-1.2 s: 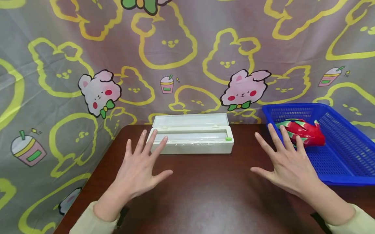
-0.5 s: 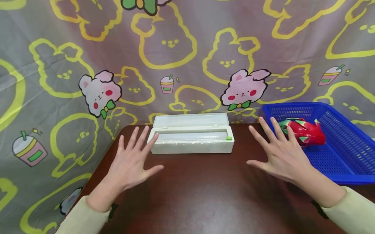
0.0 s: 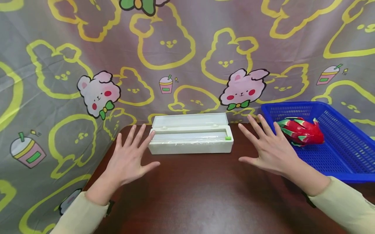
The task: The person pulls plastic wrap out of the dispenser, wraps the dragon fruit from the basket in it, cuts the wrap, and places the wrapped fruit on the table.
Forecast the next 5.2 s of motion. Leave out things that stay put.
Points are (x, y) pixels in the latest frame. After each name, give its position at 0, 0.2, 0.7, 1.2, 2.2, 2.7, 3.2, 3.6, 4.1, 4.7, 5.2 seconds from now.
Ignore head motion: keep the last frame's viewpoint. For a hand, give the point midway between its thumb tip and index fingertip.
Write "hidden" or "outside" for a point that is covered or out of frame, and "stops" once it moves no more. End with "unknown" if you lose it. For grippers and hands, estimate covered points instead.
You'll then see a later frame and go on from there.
clear plastic wrap sheet: (191, 140) (191, 140) (191, 140) (191, 140) (191, 140) (191, 140) (187, 139) (187, 140) (188, 138) (187, 135) (188, 132)
right hand: (240, 143) (237, 142) (232, 141) (230, 139) (221, 143) (219, 143) (220, 142) (220, 141) (220, 137) (219, 131) (219, 127)

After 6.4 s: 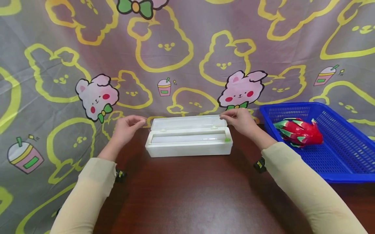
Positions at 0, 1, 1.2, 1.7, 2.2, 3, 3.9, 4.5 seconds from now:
clear plastic wrap sheet: (186, 129) (185, 124) (185, 122) (185, 119) (184, 115) (182, 109) (180, 102) (182, 98)
left hand: (145, 122) (138, 112) (135, 109) (132, 103) (128, 96) (119, 83) (104, 70) (99, 58)
right hand: (221, 118) (224, 106) (223, 103) (224, 95) (226, 87) (228, 75) (230, 58) (238, 48)

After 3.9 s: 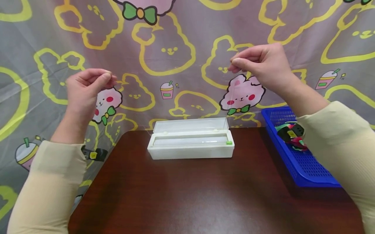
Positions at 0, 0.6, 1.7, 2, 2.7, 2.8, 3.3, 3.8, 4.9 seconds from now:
clear plastic wrap sheet: (183, 104) (184, 100) (183, 109) (184, 121) (186, 147) (187, 153) (188, 166) (191, 172) (193, 185)
left hand: (109, 72) (106, 62) (99, 81) (105, 104) (120, 135) (123, 140) (131, 162) (137, 183) (143, 216)
right hand: (231, 62) (239, 52) (247, 65) (245, 86) (241, 124) (241, 130) (238, 150) (237, 173) (237, 215)

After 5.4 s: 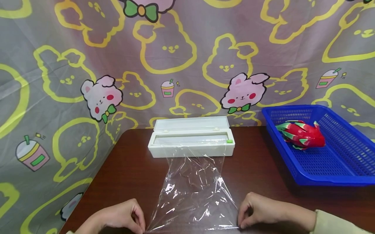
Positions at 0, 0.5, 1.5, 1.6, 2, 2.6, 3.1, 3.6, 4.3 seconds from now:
left hand: (142, 233) outside outside outside outside outside outside (147, 214) (163, 216)
right hand: (240, 229) outside outside outside outside outside outside (249, 224) (252, 213)

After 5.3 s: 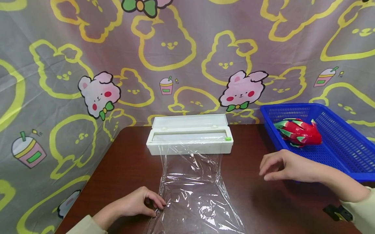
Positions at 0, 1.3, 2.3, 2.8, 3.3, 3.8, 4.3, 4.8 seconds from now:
red and green dragon fruit: (299, 133) (299, 133) (299, 133) (299, 132) (298, 132) (304, 126) (314, 111) (295, 107)
left hand: (160, 213) (161, 213) (163, 205) stops
right hand: (262, 177) (301, 114) (298, 125) unknown

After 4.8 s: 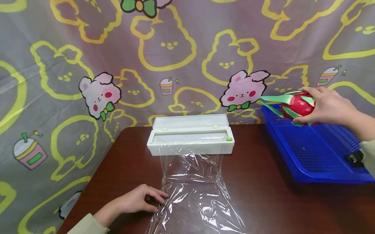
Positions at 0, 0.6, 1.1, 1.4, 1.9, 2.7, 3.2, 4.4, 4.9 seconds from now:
red and green dragon fruit: (297, 107) (254, 124) (230, 145) (220, 155) (210, 171) (197, 198) (194, 208) (191, 209) (190, 209)
right hand: (298, 105) (256, 124) (230, 145) (221, 156) (211, 172) (197, 200) (194, 208) (189, 209) (189, 208)

